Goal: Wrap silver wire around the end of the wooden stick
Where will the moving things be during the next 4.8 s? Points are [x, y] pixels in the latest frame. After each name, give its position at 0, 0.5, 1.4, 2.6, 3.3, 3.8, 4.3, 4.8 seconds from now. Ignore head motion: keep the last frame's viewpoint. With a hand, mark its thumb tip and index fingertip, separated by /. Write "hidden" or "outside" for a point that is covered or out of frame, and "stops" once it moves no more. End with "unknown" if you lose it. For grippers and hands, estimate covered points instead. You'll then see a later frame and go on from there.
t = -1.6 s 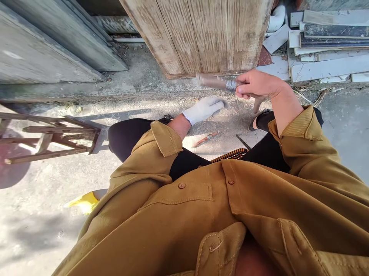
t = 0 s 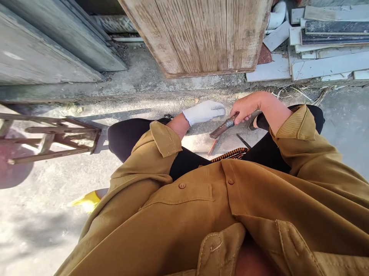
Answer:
wooden stick: [233, 121] [237, 73] [237, 72] [234, 91] [229, 59] [228, 107] [230, 63] hidden
silver wire: [229, 123] [233, 68] [232, 70] [228, 90] [224, 56] [224, 109] [226, 60] [230, 110]
thin red and gray rod: [214, 146] [219, 142] [223, 142] [230, 139] [228, 133] stops
left hand: [224, 113]/[220, 118] [226, 108]/[226, 115] [222, 104]/[222, 112] [218, 102]/[214, 109] [215, 86]/[214, 93] [215, 98]/[213, 103] [221, 100]/[222, 106] [219, 102]/[217, 107]
right hand: [237, 124]/[240, 125] [231, 77]/[238, 82] [231, 81]/[239, 84] [231, 93]/[232, 90] [225, 65]/[226, 70] [229, 111]/[232, 110] [227, 73]/[232, 74] unknown

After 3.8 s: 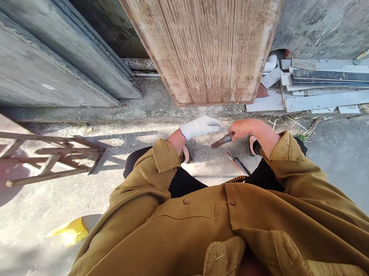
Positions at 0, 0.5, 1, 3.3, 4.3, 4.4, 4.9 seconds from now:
wooden stick: [231, 136] [235, 102] hidden [237, 104] [233, 113] [240, 96] [238, 121]
silver wire: [228, 138] [231, 100] [233, 139] [233, 102] [229, 112] [236, 94] [233, 122]
thin red and gray rod: [232, 159] [231, 157] [232, 158] [227, 153] [227, 150] [227, 150] [221, 142]
left hand: [221, 130]/[219, 132] [226, 130]/[226, 136] [224, 132]/[222, 136] [221, 123]/[221, 129] stops
right hand: [233, 139]/[235, 138] [232, 109]/[236, 110] unknown

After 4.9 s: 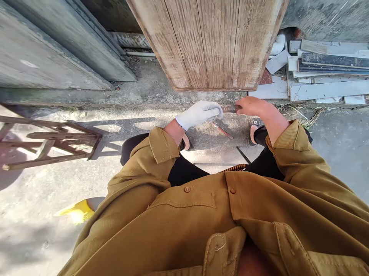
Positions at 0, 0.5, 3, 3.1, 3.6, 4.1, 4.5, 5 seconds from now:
wooden stick: [239, 109] [244, 79] [236, 105] [244, 81] [236, 120] [245, 79] [236, 120] [242, 85]
silver wire: [234, 109] [240, 76] [231, 105] [241, 76] [233, 121] [242, 75] [232, 122] [238, 83]
right hand: [238, 114]/[240, 113] [241, 90]/[244, 92] [227, 104]/[231, 107] [234, 83]/[242, 91] [239, 124]/[242, 123] [240, 83]/[244, 89] [237, 125]/[241, 125] [238, 89]/[243, 93]

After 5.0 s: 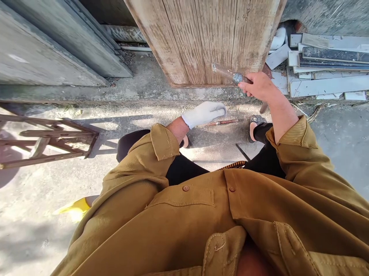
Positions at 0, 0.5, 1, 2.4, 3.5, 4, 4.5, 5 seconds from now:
wooden stick: [241, 80] [236, 115] [243, 75] [234, 122] [233, 134] [238, 104] [237, 120] [235, 114]
silver wire: [238, 77] [233, 117] [239, 71] [230, 124] [230, 136] [235, 104] [233, 117] [231, 115]
thin red and gray rod: [222, 123] [217, 123] [221, 121] [217, 118] [224, 126] [214, 119] [207, 133] [210, 133]
left hand: [224, 113]/[224, 119] [221, 110]/[220, 115] [225, 113]/[224, 119] [218, 112]/[217, 116] [221, 125]/[220, 127] [226, 132]/[226, 136] [217, 120]/[217, 123] [224, 129]/[223, 133]
right hand: [237, 85]/[242, 89] [239, 120]/[242, 119] [233, 76]/[242, 85] [236, 126]/[240, 126] [236, 139]/[235, 138] [231, 106]/[240, 109] [231, 116]/[241, 114] [235, 119]/[239, 118]

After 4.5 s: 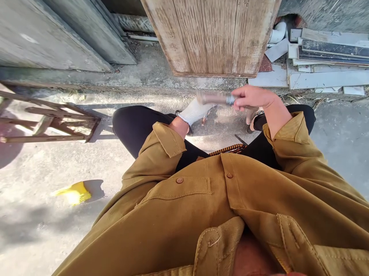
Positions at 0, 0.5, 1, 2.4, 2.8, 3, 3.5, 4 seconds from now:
wooden stick: [234, 100] [234, 101] [232, 103] [234, 93] [231, 117] [229, 113] [235, 96] [230, 109]
silver wire: [230, 100] [229, 101] [228, 103] [230, 92] [227, 119] [225, 114] [231, 95] [225, 110]
left hand: [215, 104]/[215, 109] [222, 114]/[221, 118] [218, 107]/[218, 111] [222, 114]/[223, 117] [217, 107]/[217, 112] [219, 106]/[218, 110] [225, 110]/[223, 115] [219, 99]/[221, 104]
right hand: [228, 95]/[238, 95] [233, 107]/[237, 106] [229, 109]/[236, 109] [230, 97]/[235, 98] [232, 122]/[236, 122] [229, 119]/[234, 118] [234, 101]/[238, 102] [229, 116]/[234, 115]

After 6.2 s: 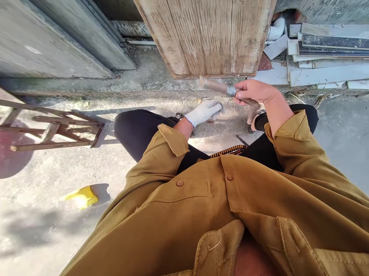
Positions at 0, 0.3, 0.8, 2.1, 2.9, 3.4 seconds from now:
wooden stick: [235, 92] [236, 82] [231, 119] [238, 85] [236, 73] [232, 90]
silver wire: [231, 90] [233, 78] [227, 121] [234, 82] [232, 71] [227, 89]
thin red and gray rod: [203, 126] [203, 127] [202, 128] [207, 125] [211, 121] [213, 118]
right hand: [230, 101]/[237, 102] [231, 85]/[235, 89] [233, 123]/[236, 122] [232, 94]/[238, 96] [231, 85]/[238, 87] [231, 96]/[233, 96]

